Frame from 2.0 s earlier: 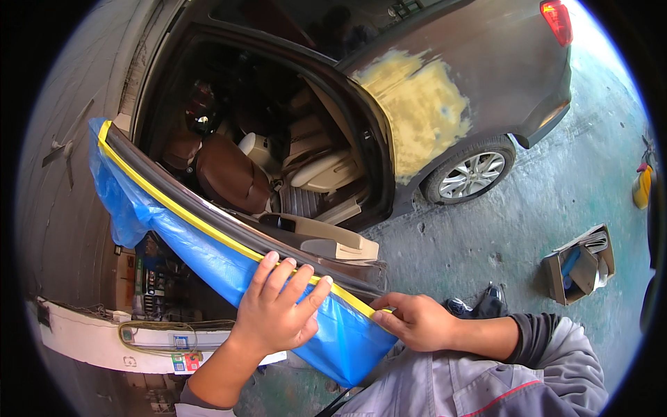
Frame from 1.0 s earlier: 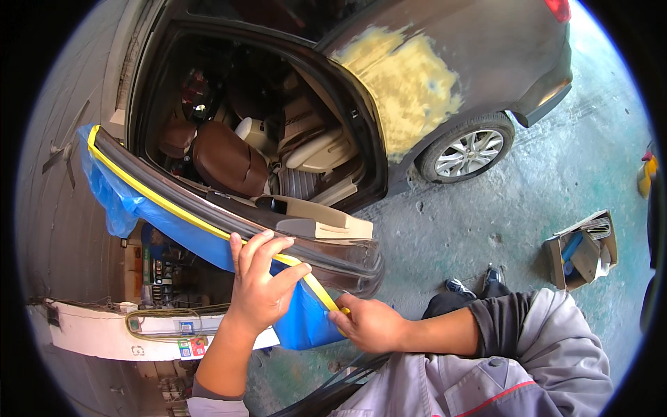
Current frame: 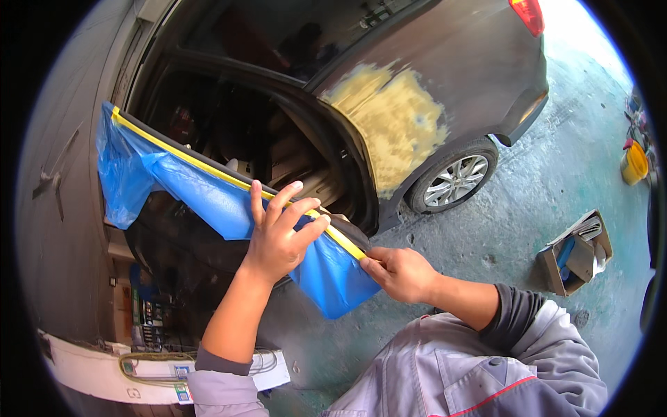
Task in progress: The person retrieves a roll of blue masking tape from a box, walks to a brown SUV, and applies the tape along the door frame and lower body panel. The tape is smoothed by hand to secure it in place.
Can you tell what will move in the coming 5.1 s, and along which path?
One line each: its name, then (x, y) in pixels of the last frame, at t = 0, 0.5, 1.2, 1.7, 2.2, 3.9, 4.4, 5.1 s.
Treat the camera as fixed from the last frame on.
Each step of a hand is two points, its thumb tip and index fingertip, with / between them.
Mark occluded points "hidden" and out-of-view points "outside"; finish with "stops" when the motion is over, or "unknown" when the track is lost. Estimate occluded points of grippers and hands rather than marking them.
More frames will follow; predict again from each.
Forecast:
roll of blue masking film with yellow tape edge: (367, 281) (377, 273) (374, 272) (374, 271) (382, 279) (380, 278) (376, 278) (361, 284)
brown SUV rear door: (229, 250) (238, 228) (245, 227) (248, 226) (244, 227) (253, 232) (255, 235) (263, 241)
left hand: (309, 226)/(323, 224) (310, 220)/(326, 212) (310, 238)/(333, 217) (327, 241)/(344, 220) (318, 220)/(333, 206) (352, 229)/(331, 214) (333, 232)/(350, 222) (341, 250)/(363, 234)
right hand: (363, 264)/(368, 268) (380, 257)/(382, 252) (379, 257)/(384, 256) (379, 255)/(385, 255) (388, 264)/(392, 262) (378, 252)/(387, 256) (376, 251)/(383, 254) (368, 282)/(376, 270)

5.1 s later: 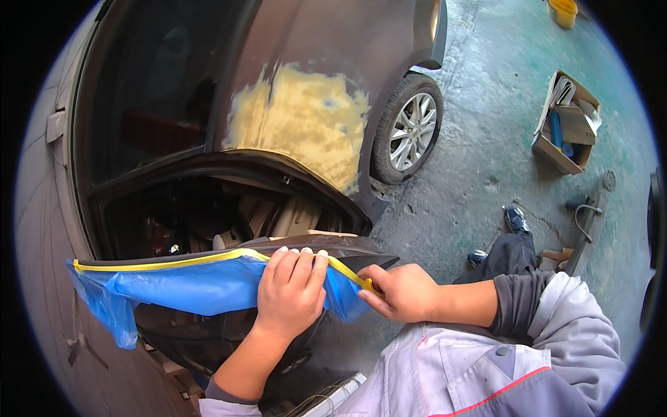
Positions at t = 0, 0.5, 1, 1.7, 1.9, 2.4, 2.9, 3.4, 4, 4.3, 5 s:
roll of blue masking film with yellow tape edge: (356, 299) (370, 285) (369, 283) (369, 283) (371, 281) (373, 274) (373, 274) (358, 255) (323, 206) (319, 198) (318, 201)
brown SUV rear door: (235, 315) (235, 316) (236, 315) (229, 313) (230, 313) (239, 314) (240, 310) (221, 303) (203, 254) (204, 252) (214, 248)
left hand: (314, 280)/(323, 255) (316, 284)/(326, 257) (339, 281)/(341, 254) (294, 275)/(286, 252) (309, 276)/(294, 251) (339, 281)/(347, 249) (353, 281)/(361, 245) (284, 250)/(266, 216) (253, 197)/(226, 161) (245, 207)/(223, 178) (277, 198)/(270, 168)
right hand: (362, 294)/(365, 277) (370, 264)/(380, 257) (367, 259)/(373, 253) (366, 258)/(374, 253) (368, 257)/(375, 252) (377, 257)/(382, 246) (375, 250)/(379, 244) (357, 235)/(359, 231) (318, 182)/(324, 181) (316, 177)/(329, 165) (315, 180)/(326, 175)

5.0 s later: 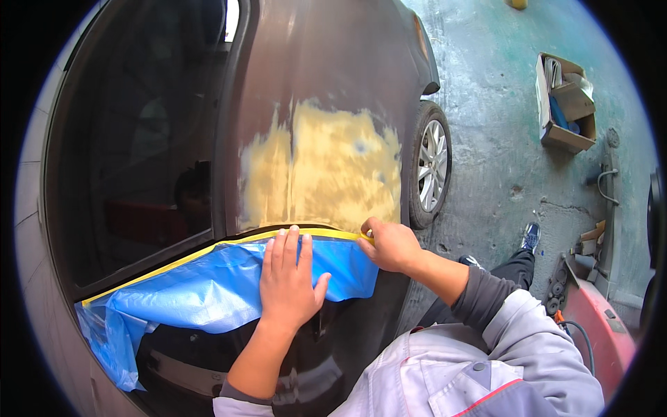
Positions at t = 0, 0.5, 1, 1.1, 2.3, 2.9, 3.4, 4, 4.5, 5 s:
roll of blue masking film with yellow tape edge: (368, 266) (350, 264) (344, 262) (347, 261) (377, 209) (384, 241) (375, 247) (371, 253) (382, 264) (370, 274)
brown SUV rear door: (250, 344) (302, 322) stops
left hand: (323, 274)/(308, 238) (352, 316)/(351, 302) (360, 305)/(360, 301) (360, 306)/(359, 303) (616, 320)/(623, 320) (499, 365)/(502, 365) (332, 360)/(330, 347) (322, 268)/(316, 228) (323, 275)/(312, 230) (344, 271)/(334, 232)
right hand: (359, 242)/(369, 234) (344, 240)/(353, 230) (338, 236)/(345, 227) (340, 236)/(346, 226) (358, 193)/(358, 185) (375, 222)/(374, 205) (366, 225)/(370, 211) (361, 240)/(363, 226) (368, 241)/(373, 236) (358, 245)/(362, 242)

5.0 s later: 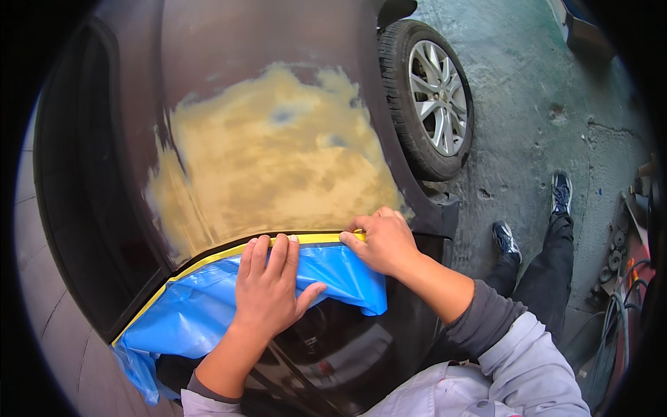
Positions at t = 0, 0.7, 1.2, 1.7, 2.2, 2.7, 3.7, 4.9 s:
roll of blue masking film with yellow tape edge: (370, 273) (417, 263) (415, 263) (413, 263) (414, 263) (415, 263) (440, 260) (450, 253)
left hand: (320, 285)/(292, 240) (318, 284)/(290, 238) (356, 277)/(338, 235) (401, 265)/(381, 233) (369, 258)/(347, 236) (249, 248)/(247, 236) (372, 260)/(382, 230) (415, 252)/(425, 230)
right hand: (346, 238)/(353, 230) (416, 241)/(416, 230) (407, 236)/(411, 232) (407, 237)/(412, 232) (407, 238)/(412, 232) (407, 236)/(413, 229) (437, 240)/(436, 232) (445, 233)/(447, 229)

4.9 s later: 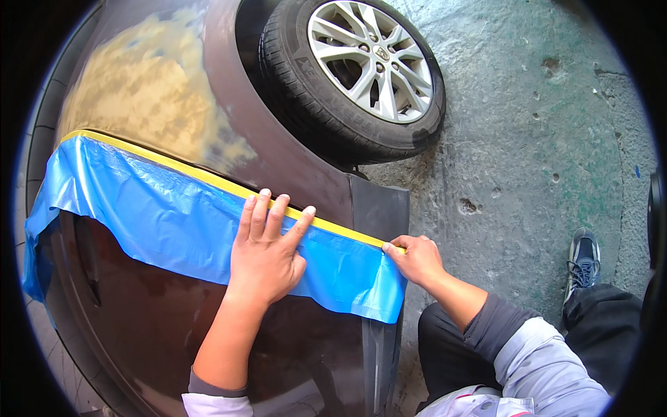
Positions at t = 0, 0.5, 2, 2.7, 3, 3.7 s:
roll of blue masking film with yellow tape edge: (394, 284) (396, 284) (402, 294) (405, 290) (409, 292) (412, 304)
left hand: (289, 247)/(308, 210) (296, 247)/(308, 213) (368, 262)/(363, 248) (388, 269)/(384, 253) (392, 271)/(386, 253) (401, 276)/(395, 263)
right hand: (386, 247)/(394, 245) (385, 247)/(394, 245) (393, 259)/(401, 261) (396, 257)/(407, 255) (407, 263)/(413, 258) (399, 269)/(408, 272)

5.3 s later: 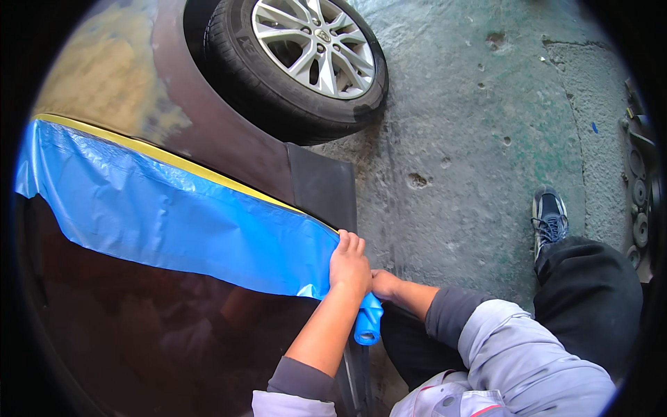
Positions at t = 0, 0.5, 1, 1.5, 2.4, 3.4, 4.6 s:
roll of blue masking film with yellow tape edge: (369, 315) (361, 322) (359, 333) (366, 330) (377, 336) (375, 345) (402, 354)
left hand: (366, 270)/(355, 258) (361, 269)/(353, 258) (358, 276)/(351, 264) (366, 291)/(361, 282) (368, 296)/(364, 283) (371, 300)/(365, 290) (363, 284)/(358, 278)
right hand: (355, 280)/(358, 284) (355, 284)/(359, 283) (357, 303)/(356, 310) (357, 299)/(356, 304) (367, 311)/(364, 321) (364, 319)/(367, 327) (390, 334)/(397, 329)

